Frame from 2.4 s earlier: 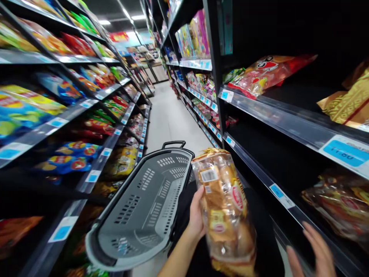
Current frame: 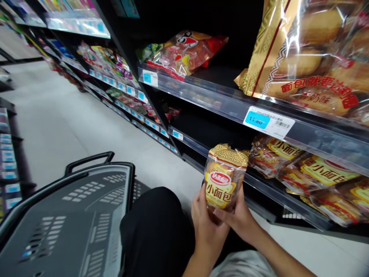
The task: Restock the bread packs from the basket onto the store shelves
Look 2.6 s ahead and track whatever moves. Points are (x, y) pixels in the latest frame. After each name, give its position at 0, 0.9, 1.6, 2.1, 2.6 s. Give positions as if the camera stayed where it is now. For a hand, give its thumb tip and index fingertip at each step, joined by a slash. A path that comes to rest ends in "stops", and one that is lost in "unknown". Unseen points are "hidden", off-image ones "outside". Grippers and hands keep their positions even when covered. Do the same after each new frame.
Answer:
small gold-edged bread pack: (223, 181) (229, 191) (229, 131) (246, 133) (247, 134)
left hand: (225, 208)/(202, 185) (222, 215)/(209, 185) (222, 132)/(221, 125) (242, 128)/(243, 124) (243, 129)/(242, 129)
right hand: (217, 210)/(233, 173) (236, 185)/(238, 163) (256, 187)/(256, 191) (261, 187)/(253, 184) (261, 185)/(255, 185)

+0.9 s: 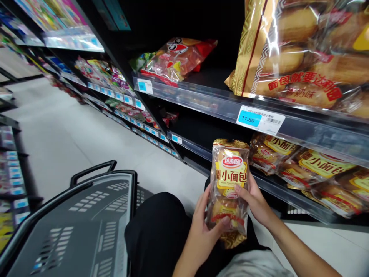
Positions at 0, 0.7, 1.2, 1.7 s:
small gold-edged bread pack: (229, 191) (226, 132) (243, 132) (245, 133)
left hand: (224, 214)/(210, 186) (219, 133)/(218, 126) (239, 127)/(240, 123) (240, 129)/(240, 129)
right hand: (236, 184)/(237, 162) (257, 185)/(257, 188) (262, 184)/(254, 182) (262, 183)/(255, 183)

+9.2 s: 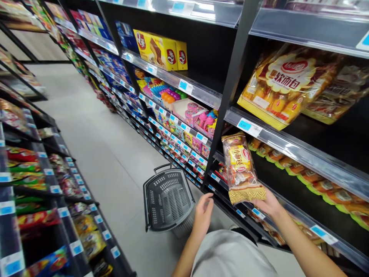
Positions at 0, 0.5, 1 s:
small gold-edged bread pack: (241, 168) (241, 183) (227, 205)
left hand: (213, 198)/(213, 196) (224, 197)/(223, 182) (195, 191)/(223, 201)
right hand: (250, 186)/(244, 182) (252, 202)/(248, 188) (262, 193)/(247, 188)

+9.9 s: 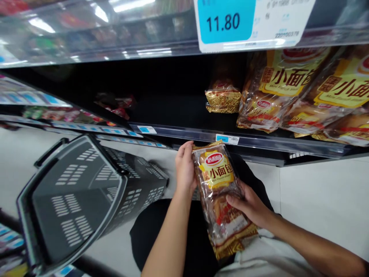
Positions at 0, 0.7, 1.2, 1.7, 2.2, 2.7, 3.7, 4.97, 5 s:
left hand: (193, 142)/(193, 142) (196, 142)/(199, 141) stops
right hand: (226, 198)/(220, 180) (229, 191)/(222, 180) (230, 190)/(222, 180) (232, 187)/(221, 180) (232, 187)/(222, 179) (233, 187)/(223, 180) (233, 188)/(224, 181) stops

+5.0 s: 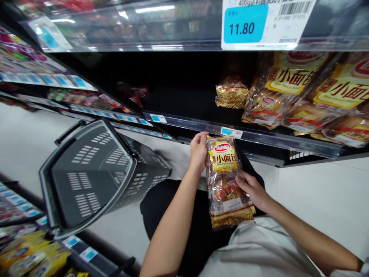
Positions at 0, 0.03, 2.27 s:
small gold-edged bread pack: (228, 182) (228, 181) (245, 166)
left hand: (206, 135)/(208, 134) (206, 135)/(208, 134) (219, 167)/(219, 154)
right hand: (235, 175)/(225, 171) (235, 176)/(225, 171) (263, 179)/(250, 152)

